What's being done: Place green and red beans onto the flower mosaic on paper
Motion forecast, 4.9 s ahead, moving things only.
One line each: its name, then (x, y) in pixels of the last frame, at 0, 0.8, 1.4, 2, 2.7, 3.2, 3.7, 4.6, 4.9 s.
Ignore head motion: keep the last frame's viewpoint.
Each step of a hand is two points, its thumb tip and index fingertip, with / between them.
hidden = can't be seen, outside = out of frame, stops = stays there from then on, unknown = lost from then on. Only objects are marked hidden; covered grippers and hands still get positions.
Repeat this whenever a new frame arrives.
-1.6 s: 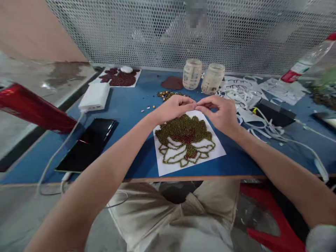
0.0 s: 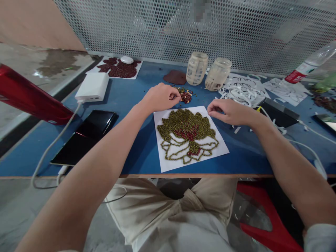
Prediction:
left hand: (179, 99)/(179, 101) (178, 100)/(179, 102) (178, 99)/(178, 102) (178, 99)/(179, 102) (173, 97)/(173, 97) (179, 98)/(176, 98) (184, 102)/(181, 105) (195, 105)/(193, 109) (181, 96)/(180, 99)
right hand: (209, 115)/(209, 116) (200, 149)/(203, 150) (199, 150)/(203, 148) (200, 151)/(204, 147) (199, 133)/(207, 130) (198, 130)/(205, 130) (199, 125)/(204, 125) (206, 111)/(206, 112) (214, 112)/(213, 113)

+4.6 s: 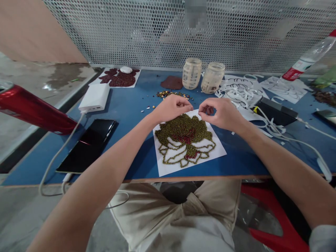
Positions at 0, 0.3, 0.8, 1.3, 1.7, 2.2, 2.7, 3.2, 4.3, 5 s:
left hand: (191, 109)/(189, 113) (177, 101)/(177, 104) (176, 102)/(176, 105) (176, 103)/(175, 105) (176, 103)/(175, 105) (176, 103)/(176, 105) (176, 103)/(176, 105) (176, 103)/(176, 106) (181, 105)/(182, 105) (195, 108)/(191, 114)
right hand: (201, 114)/(201, 115) (211, 115)/(211, 116) (208, 122)/(209, 122) (201, 153)/(203, 154) (201, 151)/(203, 151) (199, 152)/(201, 153) (197, 153)/(202, 151) (195, 154)/(200, 151) (195, 125)/(207, 128) (193, 112)/(196, 107)

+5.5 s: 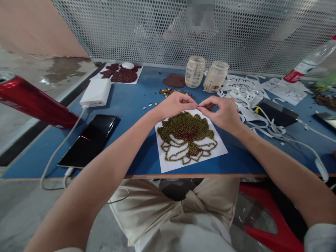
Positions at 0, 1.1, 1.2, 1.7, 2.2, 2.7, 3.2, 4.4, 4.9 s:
red bean: (198, 106) (191, 154) (189, 154) hidden hidden hidden hidden hidden hidden
left hand: (197, 106)/(195, 111) (167, 112)/(166, 113) (168, 112)/(167, 114) (167, 113)/(166, 114) (168, 113)/(167, 114) (167, 113)/(167, 114) (166, 102)/(166, 101) (177, 101)/(175, 103) (201, 111)/(196, 117)
right hand: (199, 109)/(199, 109) (195, 155)/(198, 160) (193, 155)/(196, 161) (192, 155)/(194, 159) (187, 157)/(193, 156) (187, 150)/(194, 150) (186, 157)/(194, 154) (191, 132)/(197, 133) (198, 114)/(201, 110)

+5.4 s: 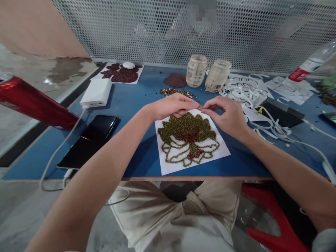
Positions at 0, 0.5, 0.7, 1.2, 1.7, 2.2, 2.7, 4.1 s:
red bean: (200, 109) (193, 158) (192, 159) hidden hidden hidden hidden hidden
left hand: (202, 107)/(197, 116) (180, 105)/(180, 107) (180, 106)/(180, 107) (179, 106)/(180, 107) (178, 105)/(179, 107) (177, 105)/(179, 107) (177, 104)/(178, 105) (192, 149)/(189, 155)
right hand: (202, 110)/(203, 112) (193, 159)/(195, 163) (193, 157)/(195, 162) (191, 159)/(194, 157) (190, 160)/(193, 156) (191, 159)/(193, 155) (192, 157)/(194, 157) (208, 122)/(205, 124)

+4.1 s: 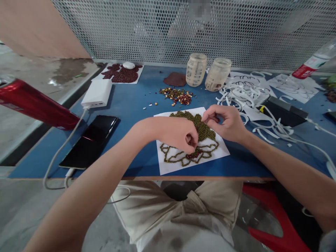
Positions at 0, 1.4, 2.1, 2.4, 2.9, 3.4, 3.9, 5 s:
left hand: (190, 150)/(188, 155) (174, 114)/(171, 118) (175, 115)/(171, 119) (175, 115)/(172, 119) (175, 115)/(171, 118) (175, 115)/(171, 118) (172, 100)/(171, 100) (176, 104)/(174, 103)
right hand: (206, 122)/(204, 124) (190, 159)/(198, 153) (187, 158)/(197, 152) (186, 158)/(196, 152) (185, 160)/(197, 152) (185, 162)/(197, 151) (206, 110)/(219, 126) (188, 137)/(187, 105)

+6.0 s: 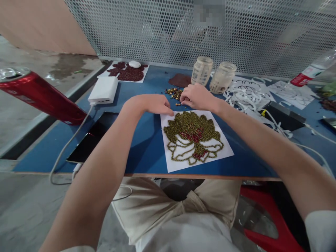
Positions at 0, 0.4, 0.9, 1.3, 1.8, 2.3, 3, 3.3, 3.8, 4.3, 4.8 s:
red bean: hidden (182, 101) (192, 151) (192, 154) hidden hidden hidden hidden hidden hidden hidden
red bean: hidden hidden hidden hidden hidden hidden hidden (183, 97) (194, 151) (193, 149) hidden
right hand: (182, 103)/(183, 104) (185, 103)/(185, 104) (194, 148)/(196, 153) (192, 154)/(194, 156) (191, 154)/(196, 154) (200, 118)/(204, 119) (184, 101)/(184, 102) (183, 97)/(184, 99) (193, 149)/(198, 154) (192, 147)/(196, 152) (192, 156)/(196, 156)

